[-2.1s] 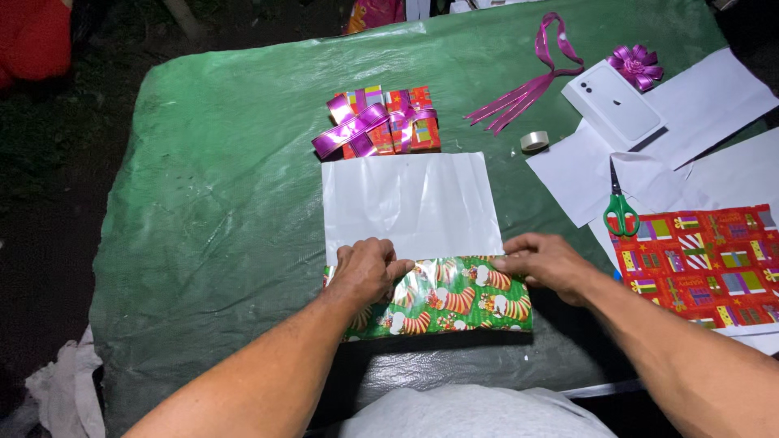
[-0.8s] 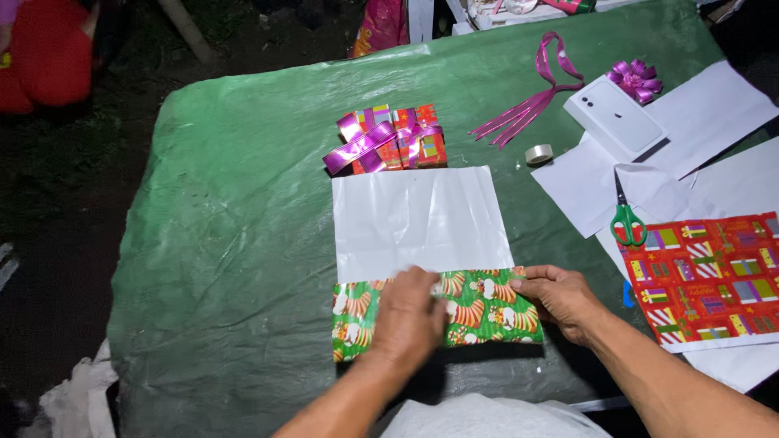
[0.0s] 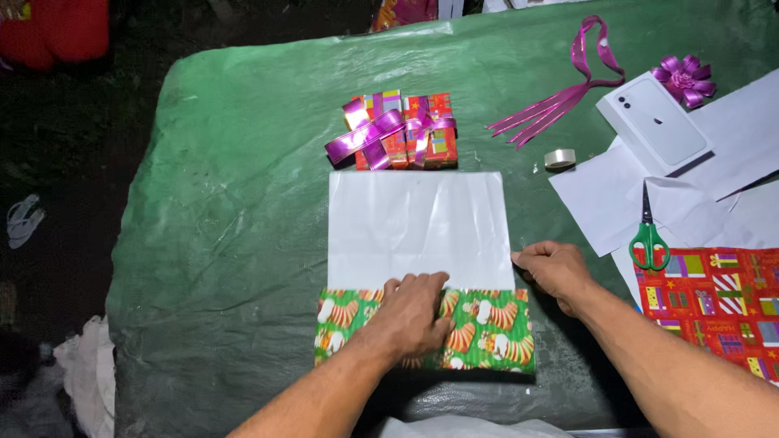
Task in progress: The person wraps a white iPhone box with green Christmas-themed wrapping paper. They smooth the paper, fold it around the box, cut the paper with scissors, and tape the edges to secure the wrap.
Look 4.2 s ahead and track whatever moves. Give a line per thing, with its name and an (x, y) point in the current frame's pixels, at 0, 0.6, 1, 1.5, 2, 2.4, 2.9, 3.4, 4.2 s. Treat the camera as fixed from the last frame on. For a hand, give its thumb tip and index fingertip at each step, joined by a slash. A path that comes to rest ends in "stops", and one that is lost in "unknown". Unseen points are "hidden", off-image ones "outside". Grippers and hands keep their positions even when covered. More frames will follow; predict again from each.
green Christmas wrapping paper: (421, 268) (415, 282) (416, 278) (435, 288) (436, 285) (438, 287) (439, 290) (436, 267) (436, 267)
left hand: (447, 322)/(440, 277) (439, 341)/(437, 303) (438, 343)/(434, 302) (451, 356)/(442, 312) (455, 353)/(445, 315) (458, 359)/(446, 319) (458, 366)/(445, 323) (466, 292)/(453, 277) (502, 206)/(491, 196)
right hand: (514, 256)/(522, 260) (514, 253)/(521, 256) (515, 242)/(520, 244) (514, 193)/(511, 187) (519, 193)/(518, 184) (522, 189)/(519, 184) (524, 191)/(514, 190) (525, 194)/(519, 192) (529, 208)/(518, 209)

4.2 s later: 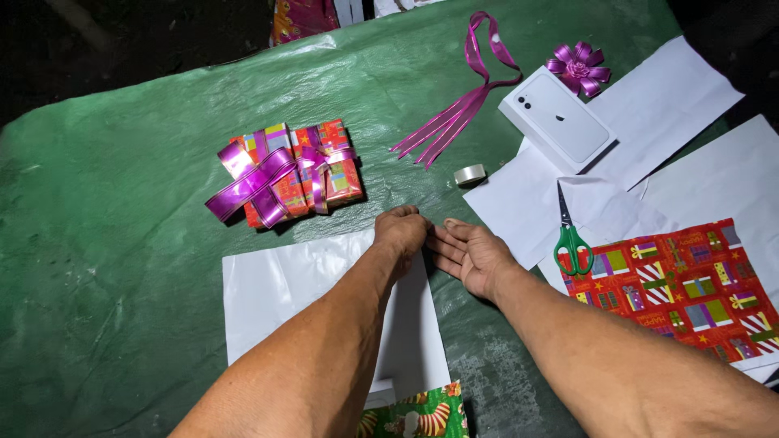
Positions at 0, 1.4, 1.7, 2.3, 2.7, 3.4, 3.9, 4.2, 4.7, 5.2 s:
left hand: (425, 224)/(415, 210) (362, 152)/(390, 187) (385, 172)/(397, 189) (422, 203)/(408, 207) (424, 200)/(409, 206) (434, 188)/(429, 192) (431, 196)/(413, 207) (421, 200)/(411, 205) stops

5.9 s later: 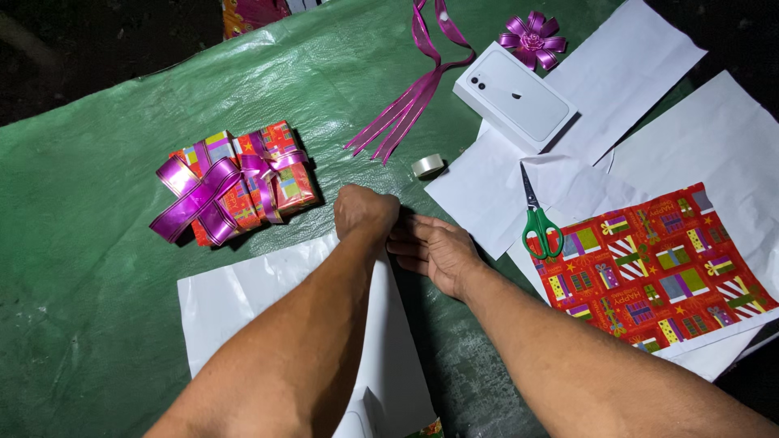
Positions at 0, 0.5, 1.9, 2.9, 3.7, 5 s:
green-handled scissors: (538, 219) (538, 219) (537, 215) (496, 233) (420, 255) (409, 239)
left hand: (386, 204)/(374, 209) (383, 199)/(369, 206) (380, 191)/(388, 200) (380, 199)/(362, 195) (377, 202)/(360, 196) (371, 212)/(353, 206)
right hand: (409, 224)/(402, 217) (410, 223)/(404, 218) (536, 240)/(554, 234) (496, 264)/(496, 254) (422, 264)/(424, 275) (413, 267)/(426, 264)

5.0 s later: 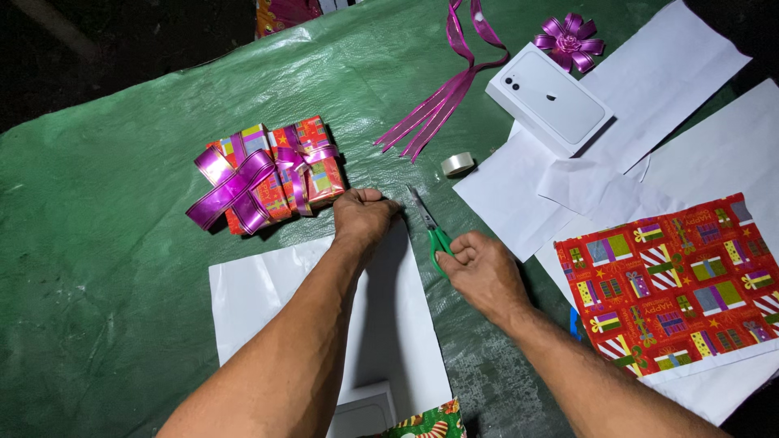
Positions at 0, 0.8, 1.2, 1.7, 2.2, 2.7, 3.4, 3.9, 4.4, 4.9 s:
green-handled scissors: (435, 231) (450, 262) stops
left hand: (398, 203)/(381, 197) (361, 269)/(346, 240) (310, 323)/(277, 282) (306, 427)/(293, 374) outside/(279, 395) outside/(250, 384) outside/(290, 405) outside/(300, 419) outside/(299, 432) outside/(276, 413)
right hand: (438, 257)/(450, 255) (452, 278)/(459, 273) (425, 303)/(433, 296) (404, 381)/(418, 352) outside/(384, 396) outside/(320, 397) (287, 431)/(300, 428) (291, 421)/(306, 409) (289, 431)/(316, 389) outside

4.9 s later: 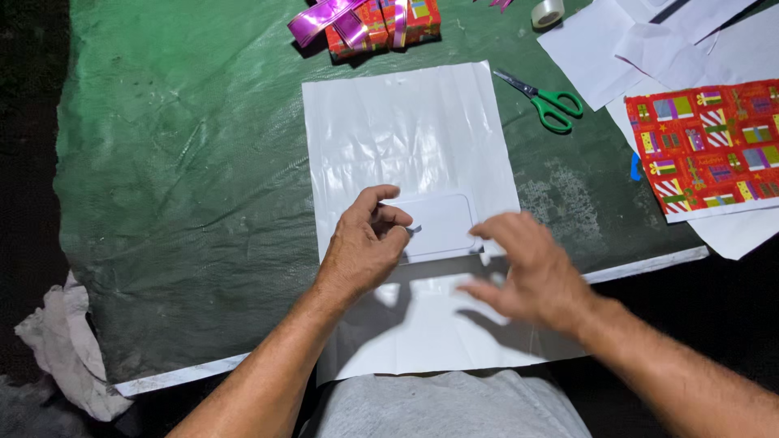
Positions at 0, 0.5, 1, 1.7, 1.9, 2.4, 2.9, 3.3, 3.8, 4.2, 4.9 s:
green Christmas wrapping paper: (420, 223) (420, 223) (415, 224) (417, 225) (416, 223) (417, 186) (407, 173) (410, 170) (409, 172) (412, 170) (416, 177)
left hand: (397, 233)/(393, 194) (393, 246)/(383, 189) (394, 255)/(384, 186) (418, 300)/(421, 226) (438, 290)/(415, 215) (387, 293)/(356, 205) (334, 217)/(301, 177) (361, 186)/(304, 131) (431, 193)/(409, 140) (431, 189)/(418, 139) (432, 194)/(416, 144)
right hand: (460, 292)/(472, 228) (453, 368)/(442, 312) (509, 354)/(459, 315) (521, 317)/(531, 305) (538, 293)/(548, 273) (551, 190)/(532, 210) (518, 191)/(522, 197) (513, 184)/(513, 186) (512, 183)/(514, 181) (504, 143)/(519, 137) (424, 175)/(423, 118)

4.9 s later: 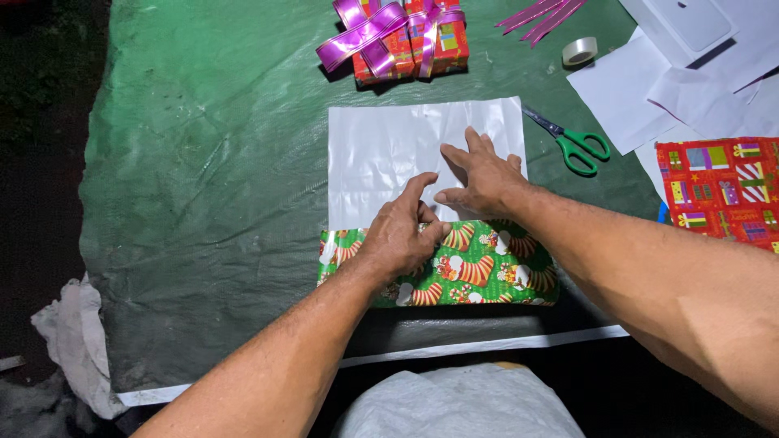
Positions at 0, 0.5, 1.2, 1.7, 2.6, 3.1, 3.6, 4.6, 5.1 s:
green Christmas wrapping paper: (431, 204) (434, 204) (431, 196) (426, 204) (428, 193) (426, 202) (430, 215) (434, 242) (391, 231)
white iPhone box: (419, 269) (419, 269) (419, 269) (419, 269) (419, 269) (419, 269) (419, 269) (423, 259) (540, 216)
left hand: (443, 228)/(433, 175) (449, 227)/(438, 176) (442, 226)/(460, 178) (461, 252)/(454, 203) (465, 260)/(453, 210) (442, 240)/(407, 182) (407, 237)/(364, 208) (337, 300)/(288, 264) (286, 212)/(265, 154)
right hand: (439, 204)/(443, 147) (447, 173)/(453, 130) (450, 115)/(457, 105) (485, 123)/(481, 108) (486, 73)/(490, 44) (527, 196)/(546, 190) (548, 234)/(544, 257) (453, 318)/(423, 213) (531, 263)/(589, 193)

